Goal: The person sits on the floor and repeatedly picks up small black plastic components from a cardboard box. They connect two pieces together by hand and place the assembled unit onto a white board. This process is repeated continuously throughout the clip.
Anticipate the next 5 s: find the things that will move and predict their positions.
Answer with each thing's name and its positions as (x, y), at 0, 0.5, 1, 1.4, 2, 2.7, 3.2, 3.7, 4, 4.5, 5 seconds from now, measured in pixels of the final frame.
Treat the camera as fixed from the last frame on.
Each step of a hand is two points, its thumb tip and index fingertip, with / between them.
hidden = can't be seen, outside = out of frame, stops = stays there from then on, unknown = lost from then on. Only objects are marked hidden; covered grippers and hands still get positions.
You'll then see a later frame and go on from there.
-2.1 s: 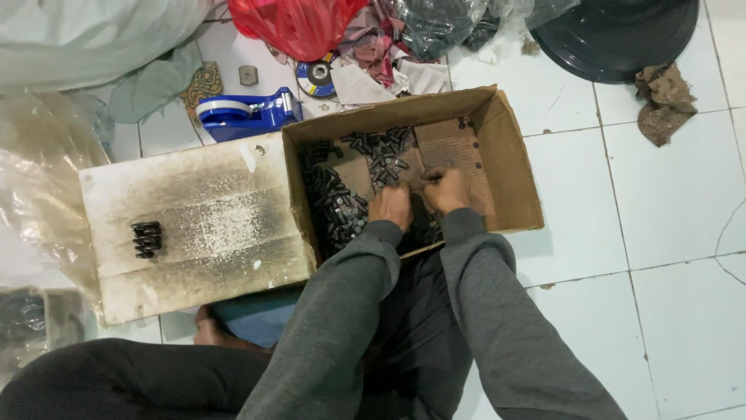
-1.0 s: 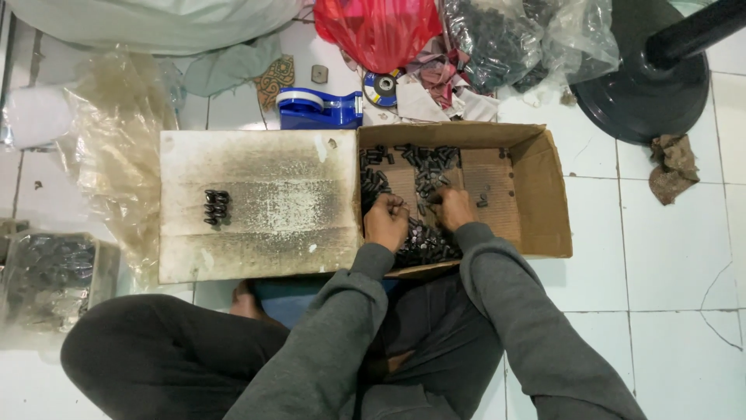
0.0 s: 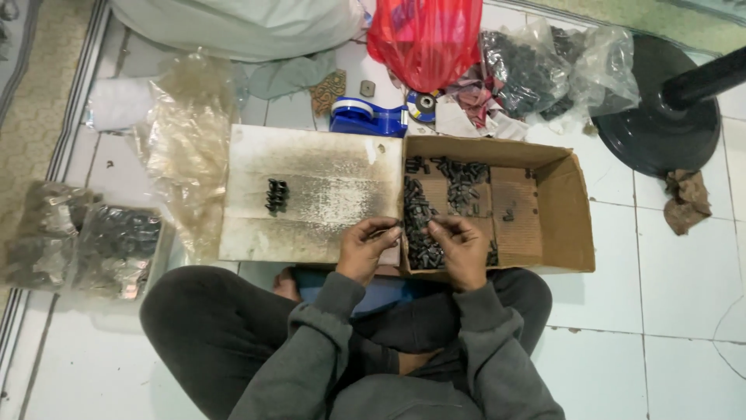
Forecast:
small black plastic component: (399, 224) (369, 233) (367, 241) (365, 250) (357, 240) (288, 217) (274, 217) stops
small black plastic component: (434, 219) (377, 233) (374, 241) (371, 248) (368, 238) (295, 215) (285, 212) (285, 217) stops
left hand: (399, 230)/(394, 221) (371, 241)/(364, 229) (370, 249)/(363, 237) (367, 254)/(364, 244) (357, 243)/(353, 232) (292, 232)/(279, 217) (282, 236)/(259, 218) stops
right hand: (432, 225)/(436, 219) (381, 237)/(384, 228) (376, 245)/(377, 239) (377, 255)/(371, 250) (370, 240)/(368, 233) (296, 215)/(299, 209) stops

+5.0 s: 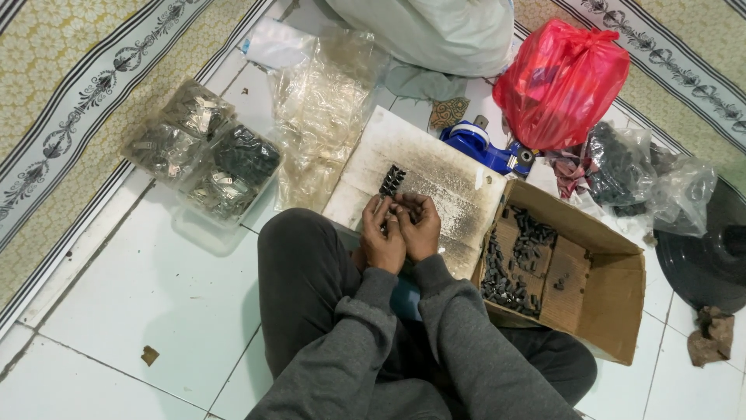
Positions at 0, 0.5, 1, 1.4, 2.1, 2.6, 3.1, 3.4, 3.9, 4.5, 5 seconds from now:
small black plastic component: hidden hidden hidden hidden hidden hidden (527, 251) (512, 253) (463, 239) (457, 237) (455, 249)
small black plastic component: hidden hidden hidden hidden hidden hidden (532, 258) (542, 259) (477, 249) (462, 240) (460, 250)
left hand: (389, 217)/(375, 194) (389, 224)/(375, 201) (462, 255)/(466, 244) (511, 256)/(518, 255) (514, 264)/(510, 264) (514, 255)/(515, 239) (532, 253)/(531, 251) (518, 255)/(507, 250) (460, 242)/(455, 234) (460, 241)/(451, 231) (461, 251)/(452, 241)
right hand: (399, 209)/(406, 197) (413, 215)/(421, 204) (565, 245)/(573, 241) (535, 272)/(538, 267) (535, 276)/(533, 276) (534, 273)/(535, 273) (532, 260)/(535, 254) (539, 256)/(542, 256) (482, 251)/(486, 244) (464, 243)/(468, 238) (463, 253)/(459, 247)

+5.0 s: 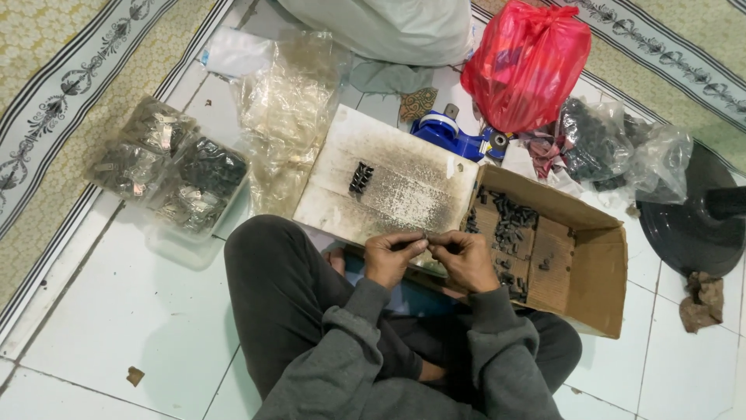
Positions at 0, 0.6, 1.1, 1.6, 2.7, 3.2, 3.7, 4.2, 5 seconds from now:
small black plastic component: (424, 239) (416, 227) (389, 192) (372, 173) hidden hidden hidden hidden hidden
small black plastic component: (430, 240) (421, 228) (395, 189) (380, 171) (384, 176) stops
left hand: (431, 241)/(421, 232) (419, 230)/(414, 222) (388, 200)/(385, 190) (388, 195)/(371, 176) (406, 222)/(387, 195) (470, 265)/(474, 255) (490, 264)/(488, 249) (485, 239)/(480, 243) (507, 255)/(507, 245)
right hand: (432, 243)/(428, 237) (422, 232)/(424, 224) (391, 194)/(395, 183) (380, 178)/(384, 166) (410, 197)/(417, 182) (538, 232)/(540, 227) (507, 252)/(509, 249) (496, 249)/(495, 243) (514, 245)/(523, 244)

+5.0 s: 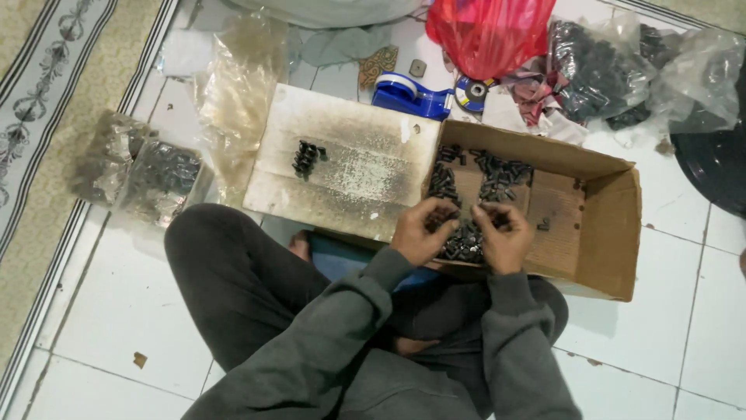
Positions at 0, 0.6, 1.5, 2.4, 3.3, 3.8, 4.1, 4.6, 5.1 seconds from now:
small black plastic component: (446, 213) (397, 212) (369, 212) (359, 203) (348, 200) (317, 174) (312, 163) (305, 161) hidden
small black plastic component: (483, 209) (419, 215) (379, 214) (373, 203) (363, 201) (342, 173) (335, 161) (328, 161) (324, 162)
left hand: (455, 221)/(453, 210) (397, 219)/(392, 210) (370, 210)/(367, 205) (354, 203)/(355, 197) (346, 200)/(344, 196) (315, 192)/(312, 177) (319, 188)/(314, 174) (321, 191)/(310, 181) (324, 198)/(317, 188)
right hand: (473, 209)/(485, 206) (414, 220)/(416, 214) (375, 219)/(377, 214) (368, 209)/(373, 199) (360, 200)/(359, 195) (336, 175)/(341, 169) (329, 165)/(337, 160) (323, 163)/(331, 162) (347, 175)/(356, 167)

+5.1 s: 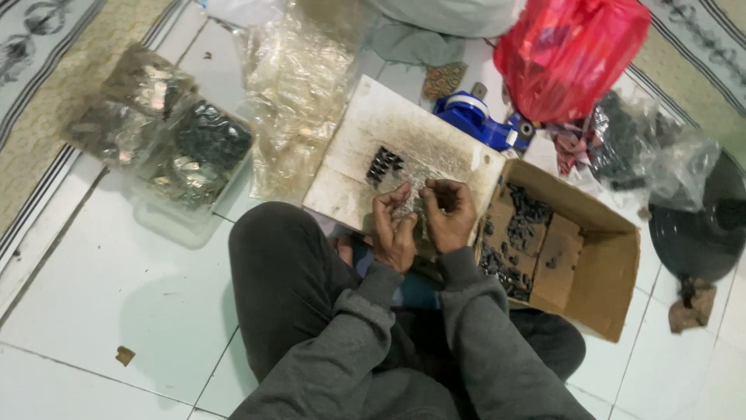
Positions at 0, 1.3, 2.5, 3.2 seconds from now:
small black plastic component: hidden hidden (473, 238) (453, 229)
small black plastic component: hidden hidden (527, 242) (461, 231)
left hand: (410, 213)/(403, 201) (496, 233)/(494, 233) (477, 243)/(468, 233) (454, 233)/(448, 222)
right hand: (426, 190)/(438, 185) (495, 251)/(494, 245) (525, 242)/(528, 238) (468, 235)/(470, 227)

